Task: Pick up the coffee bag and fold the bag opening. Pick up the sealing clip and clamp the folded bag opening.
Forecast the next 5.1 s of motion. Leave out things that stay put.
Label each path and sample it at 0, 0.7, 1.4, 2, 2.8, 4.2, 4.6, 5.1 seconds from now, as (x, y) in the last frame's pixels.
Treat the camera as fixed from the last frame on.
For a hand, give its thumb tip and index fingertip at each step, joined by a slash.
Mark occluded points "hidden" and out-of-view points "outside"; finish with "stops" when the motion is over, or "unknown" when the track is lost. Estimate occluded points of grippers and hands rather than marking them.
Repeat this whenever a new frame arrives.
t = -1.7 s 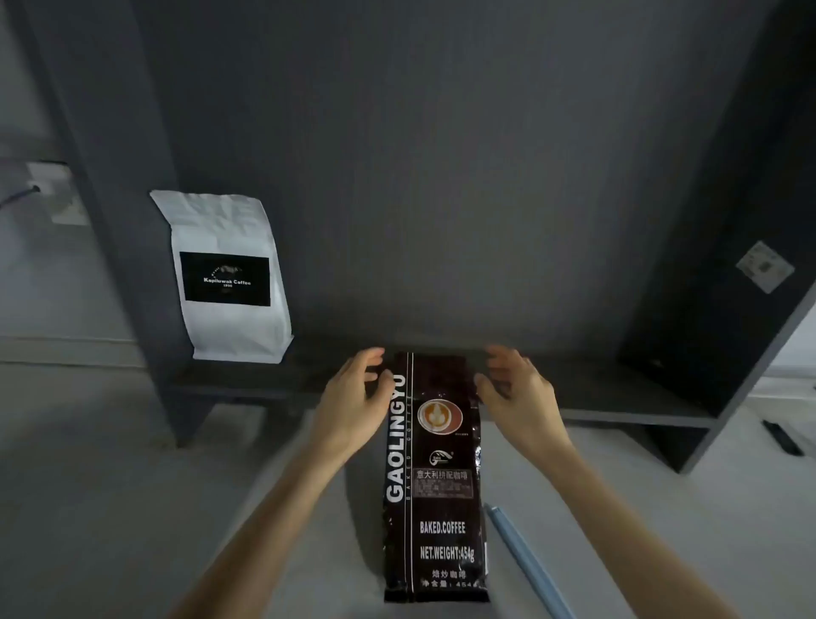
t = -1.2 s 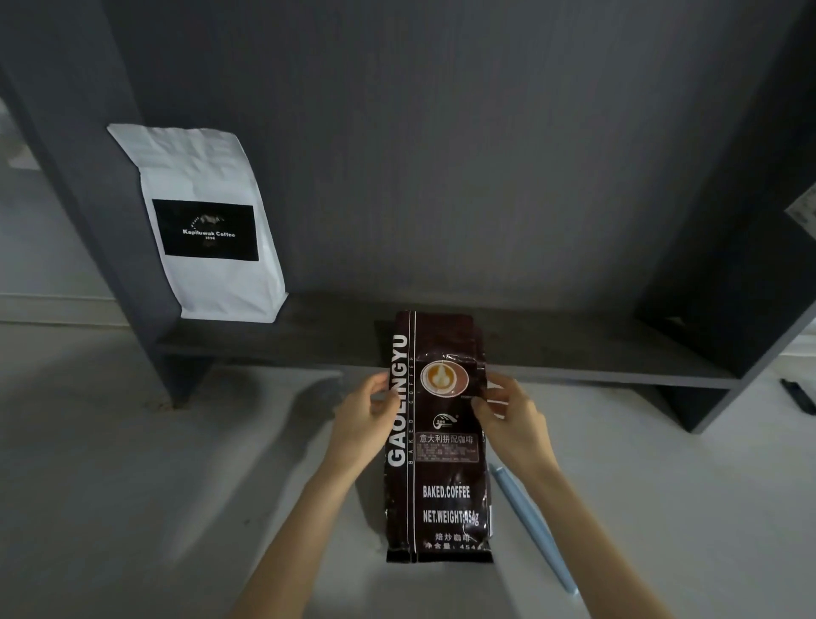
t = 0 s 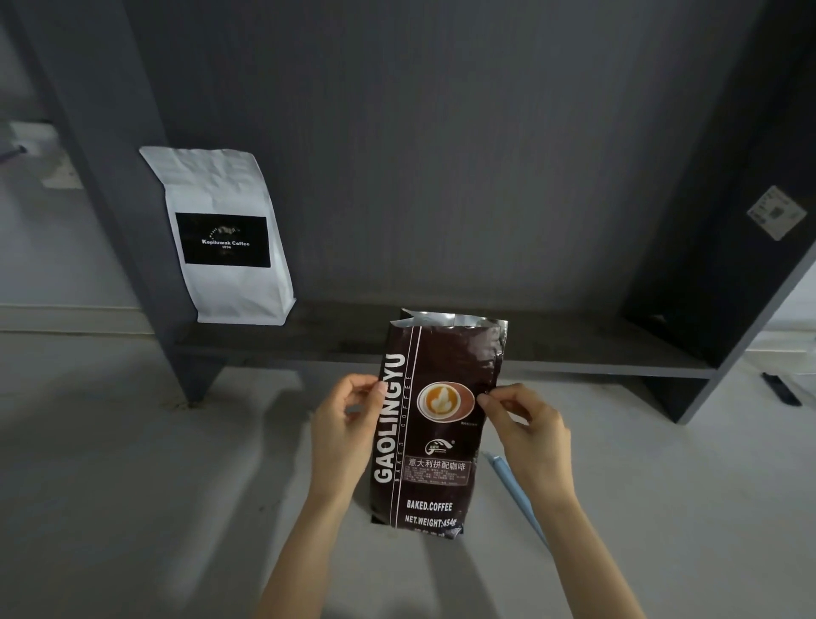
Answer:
dark brown coffee bag: (433, 431) (438, 439) (434, 462) (432, 458) (448, 457) stops
light blue sealing clip: (520, 503) (520, 503) (520, 503) (520, 503) (520, 503) (530, 483) (531, 393) (500, 412)
left hand: (385, 382)/(387, 387) (396, 384)/(395, 365) (379, 385)/(404, 380) (403, 419)/(406, 384) (414, 417)/(416, 392) (419, 417)/(422, 400) (421, 419)/(424, 401) (430, 412)/(437, 374)
right hand: (482, 398)/(482, 402) (491, 404)/(492, 387) (504, 397)/(476, 395) (469, 431)/(474, 401) (492, 420)/(491, 414) (521, 477)/(516, 456) (536, 413)/(532, 386) (506, 428)/(496, 402)

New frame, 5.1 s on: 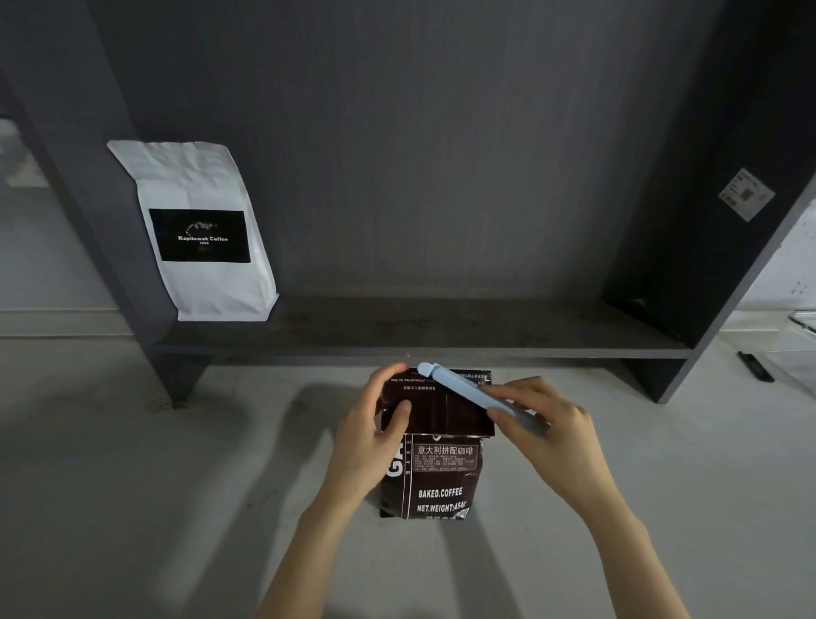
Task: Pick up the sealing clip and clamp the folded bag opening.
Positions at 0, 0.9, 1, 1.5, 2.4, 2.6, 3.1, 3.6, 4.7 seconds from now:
light blue sealing clip: (482, 398) (460, 406) (457, 407) (463, 411) (499, 377) (472, 389) (436, 386) (431, 394) (426, 393)
left hand: (414, 400)/(419, 363) (401, 379)/(423, 379) (401, 383)/(422, 381) (396, 382)/(419, 375) (405, 408)/(378, 349) (405, 416)/(402, 382) (403, 421)/(408, 392) (400, 420)/(407, 398) (384, 394)/(392, 378)
right hand: (489, 413)/(479, 388) (479, 420)/(463, 388) (477, 423)/(462, 393) (493, 434)/(489, 416) (539, 404)/(540, 384) (513, 407)/(511, 389) (486, 397)/(483, 364) (481, 398)/(478, 371) (480, 398)/(479, 377)

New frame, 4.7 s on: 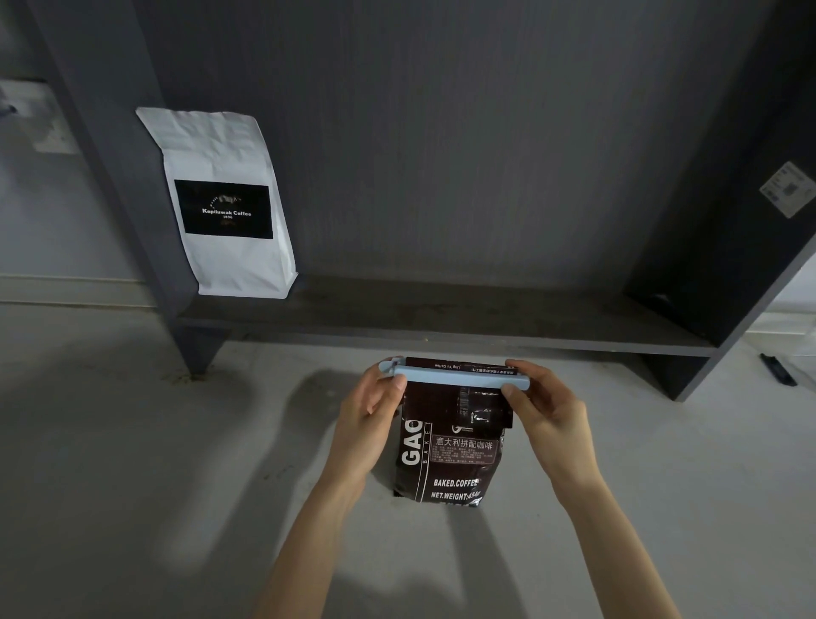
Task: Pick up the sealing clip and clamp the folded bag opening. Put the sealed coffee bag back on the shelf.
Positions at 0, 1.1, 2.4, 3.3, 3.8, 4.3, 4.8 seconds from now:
dark brown coffee bag: (450, 434) (453, 434) (453, 436) (453, 437) (451, 432) (443, 418) (440, 416)
light blue sealing clip: (454, 375) (460, 377) (459, 378) (459, 382) (456, 371) (443, 349) (441, 347)
left hand: (406, 375)/(415, 360) (411, 375)/(421, 364) (410, 375)/(417, 364) (415, 377)/(410, 377) (411, 384)/(415, 362) (407, 418)/(412, 394) (400, 422)/(395, 407)
right hand: (503, 385)/(504, 363) (510, 386)/(509, 363) (509, 388)/(509, 369) (510, 387)/(507, 371) (507, 394)/(513, 358) (482, 426)/(476, 408) (478, 421)/(472, 404)

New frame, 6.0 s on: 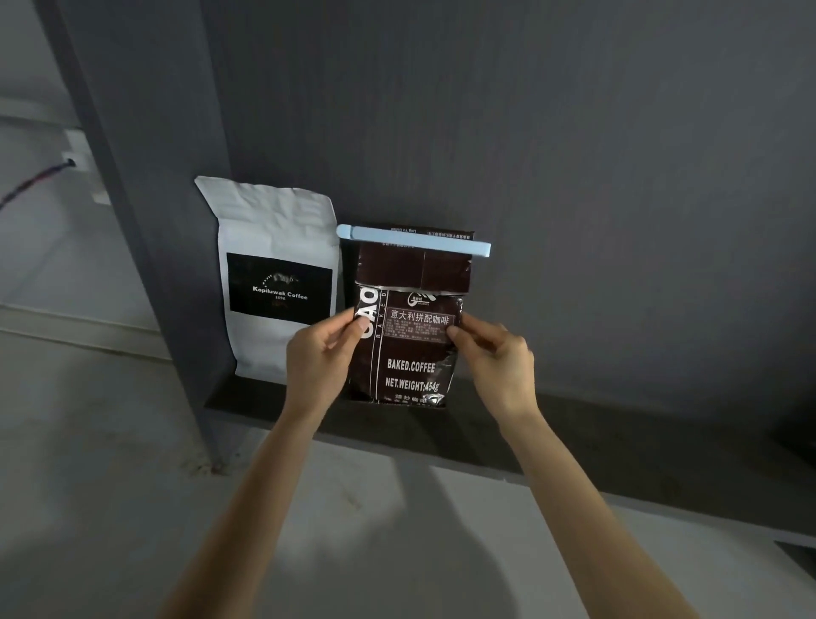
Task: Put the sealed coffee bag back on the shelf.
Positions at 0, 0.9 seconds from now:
dark brown coffee bag: (408, 320) (406, 337)
light blue sealing clip: (413, 240) (412, 265)
right hand: (454, 334)/(453, 317) (447, 350)/(450, 331)

